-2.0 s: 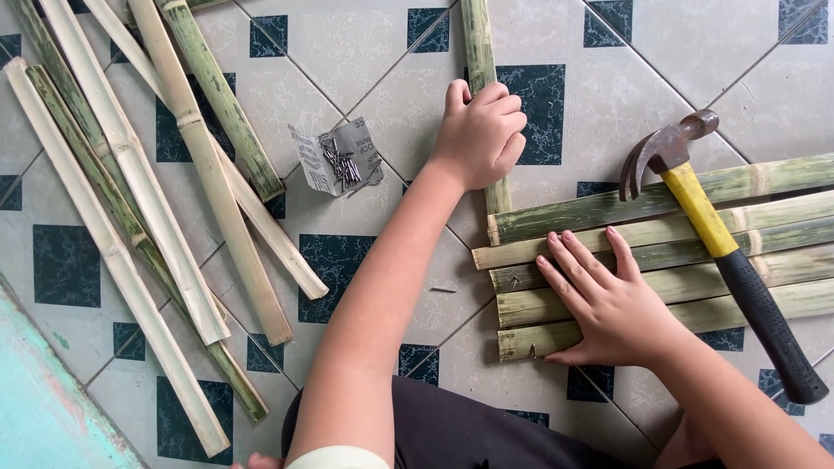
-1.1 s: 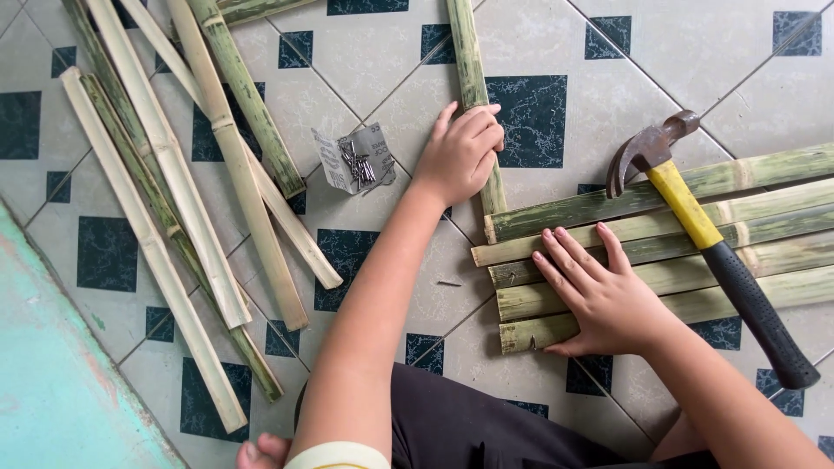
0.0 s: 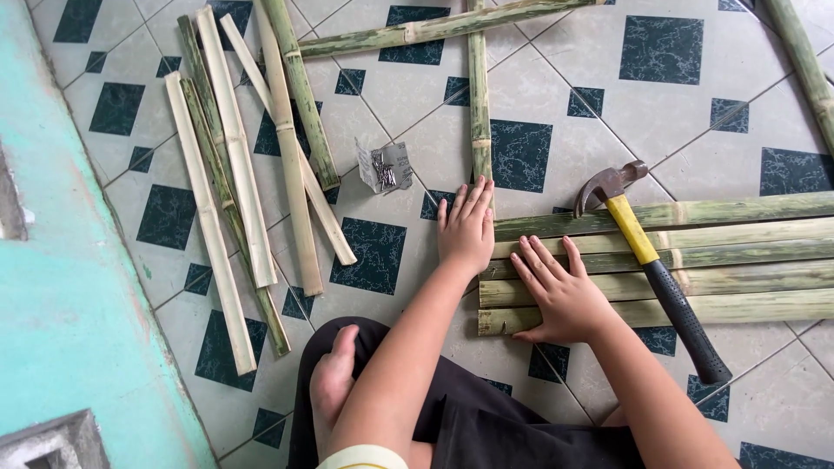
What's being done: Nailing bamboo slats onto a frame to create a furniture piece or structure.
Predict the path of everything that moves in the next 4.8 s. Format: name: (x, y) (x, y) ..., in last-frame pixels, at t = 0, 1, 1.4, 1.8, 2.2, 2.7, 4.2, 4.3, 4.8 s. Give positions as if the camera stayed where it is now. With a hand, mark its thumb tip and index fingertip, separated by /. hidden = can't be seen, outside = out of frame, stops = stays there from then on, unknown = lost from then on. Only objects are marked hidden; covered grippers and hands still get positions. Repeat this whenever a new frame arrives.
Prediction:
claw hammer with yellow and black handle: (650, 262) (650, 262) (650, 262) (643, 260) (632, 291) (597, 316) (598, 319) (611, 319) (606, 319)
left hand: (487, 213)/(492, 181) (471, 206)/(468, 200) (469, 202)/(461, 180) (473, 204)/(460, 178) (473, 205)/(458, 178) (470, 207)/(458, 179) (465, 213)/(452, 180) stops
right hand: (517, 340)/(512, 254) (515, 334)/(508, 252) (519, 312)/(514, 246) (627, 251)/(649, 250) (603, 284)/(622, 289) (569, 313)/(595, 315) (569, 323)/(600, 323) (591, 325)/(614, 325) (578, 319)/(601, 315)

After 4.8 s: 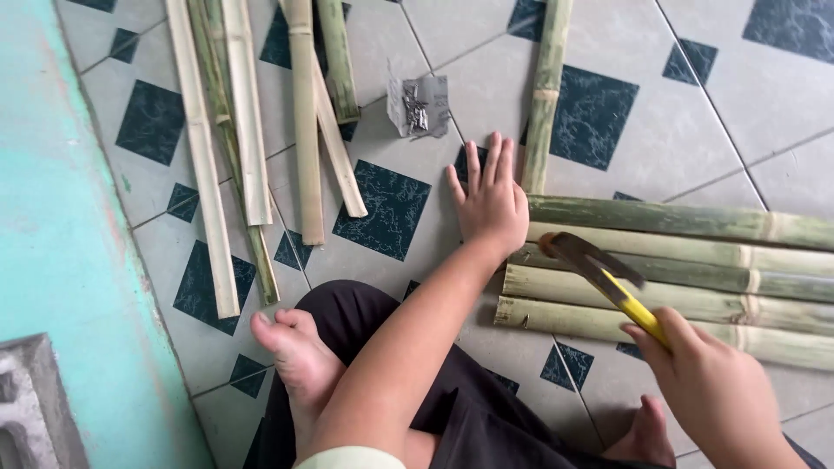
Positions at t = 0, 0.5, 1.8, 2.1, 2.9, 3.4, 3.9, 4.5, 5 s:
claw hammer with yellow and black handle: (671, 345) (655, 341) (664, 351) (666, 350) (723, 272) (712, 280) (725, 282) (734, 287) (743, 284)
left hand: (512, 186)/(506, 138) (512, 185)/(504, 137) (511, 182)/(499, 135) (515, 183)/(503, 135) (532, 162)/(536, 131) (570, 168)/(568, 140) (557, 164)/(557, 140) (558, 163)/(536, 118) (558, 163)/(540, 118)
right hand: (636, 338)/(664, 337) (619, 341)/(656, 346) (648, 348)/(657, 333) (642, 351)/(656, 337) (698, 240)/(716, 262) (703, 248)/(685, 270) (727, 244)/(704, 265) (737, 246)/(712, 271) (745, 246)/(718, 270)

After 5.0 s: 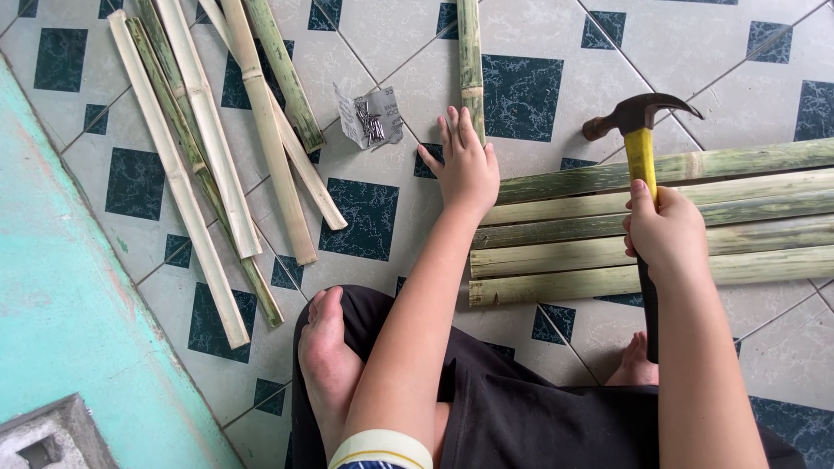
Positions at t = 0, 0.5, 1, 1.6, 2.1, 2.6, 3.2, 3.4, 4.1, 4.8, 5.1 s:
claw hammer with yellow and black handle: (645, 215) (635, 217) (614, 234) (597, 235) (598, 237) (599, 234) (699, 238) (816, 289) (818, 411) stops
left hand: (488, 146)/(464, 110) (487, 229)/(471, 219) (526, 251)/(504, 245) (524, 253)/(500, 244) (525, 256)/(501, 241) (525, 262)/(503, 237) (523, 258)/(502, 236) (502, 242)/(499, 217) (559, 270)/(547, 201) (562, 209)/(526, 152) (560, 208)/(527, 152)
right hand: (641, 184)/(628, 209) (626, 189)/(620, 214) (597, 217)/(607, 225) (590, 216)/(601, 221) (583, 218)/(601, 221) (583, 218)/(603, 220) (654, 217)/(675, 202) (779, 255)/(798, 257) outside outside outside

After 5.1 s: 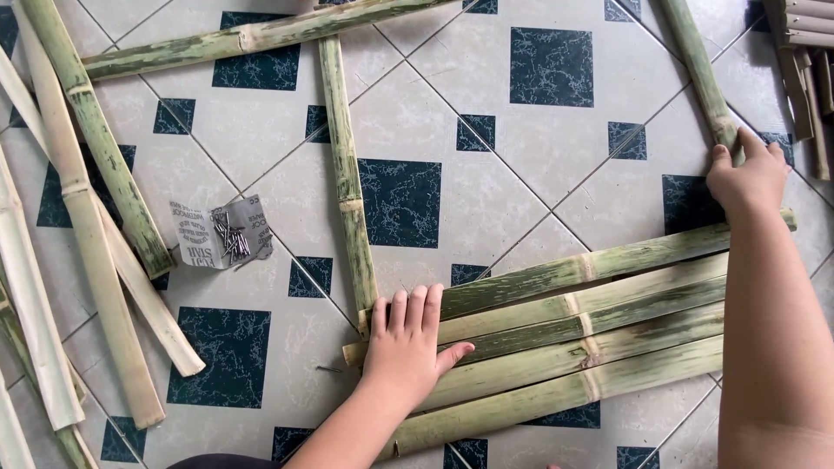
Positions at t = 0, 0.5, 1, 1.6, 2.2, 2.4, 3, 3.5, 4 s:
flat green bamboo support slat: (352, 215) (352, 215) (352, 215) (366, 230) (367, 235) (369, 234) (371, 236) (366, 228) (361, 204)
rounded green bamboo support pole: (721, 125) (720, 124) (736, 133) stops
left hand: (472, 344)/(431, 282) (475, 342)/(437, 277) (412, 331)/(412, 308) (384, 287)/(386, 277) (387, 296)/(389, 278) (396, 290)/(386, 273) (395, 291)/(393, 286) (385, 288)/(394, 279) (399, 252)/(377, 208)
right hand: (723, 154)/(742, 134) (719, 170)/(737, 149) (464, 457)/(445, 396) outside/(382, 422) outside/(383, 416) outside/(384, 415) outside/(391, 421) (409, 442)/(404, 390) (412, 371)/(423, 325)

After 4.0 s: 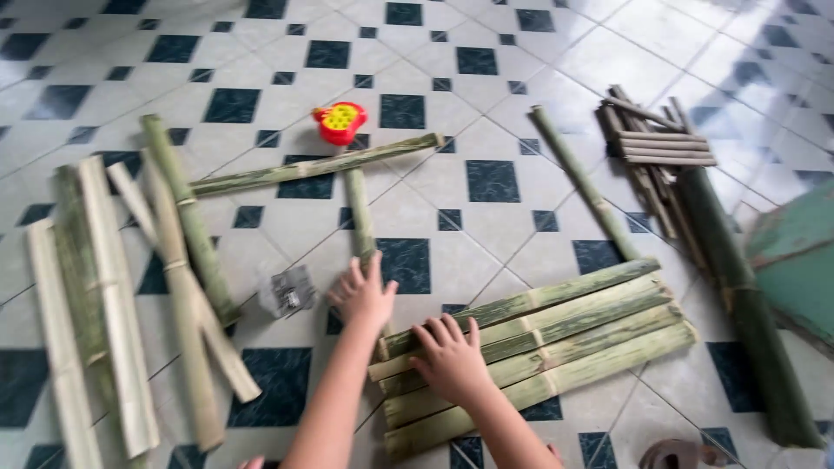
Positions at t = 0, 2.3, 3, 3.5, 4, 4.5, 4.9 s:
flat green bamboo support slat: (366, 250) (343, 282) (346, 280) (354, 271) (347, 270) stops
left hand: (394, 283)/(376, 254) (371, 298)/(360, 298) (374, 296)/(364, 297) (381, 285)/(393, 272) (385, 278)/(408, 257) stops

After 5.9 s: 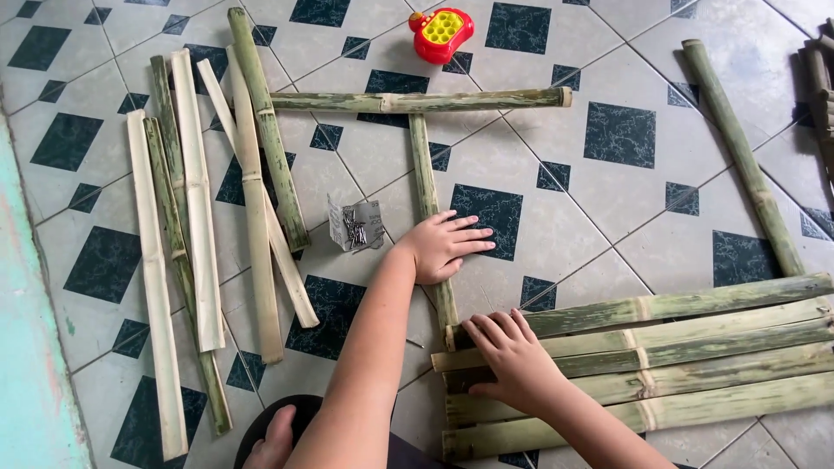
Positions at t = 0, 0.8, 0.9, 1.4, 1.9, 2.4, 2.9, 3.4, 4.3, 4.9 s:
claw hammer with yellow and black handle: hidden outside outside outside outside (679, 467) (679, 458) (668, 455) stops
wide pale green bamboo slat: (646, 414) (646, 414) (646, 414) (646, 414) (646, 414) (646, 414) (646, 414) (646, 414) (685, 398) (670, 378)
left hand: (457, 263)/(490, 242) (437, 298)/(421, 276) (437, 308)/(422, 282) (440, 314)/(422, 286) (440, 313)/(421, 282) (477, 441)/(417, 366) (453, 393)/(431, 378) (476, 416)/(427, 394) (459, 412)/(438, 388) (474, 374)/(451, 366)
right hand: (471, 393)/(465, 319) outside unknown

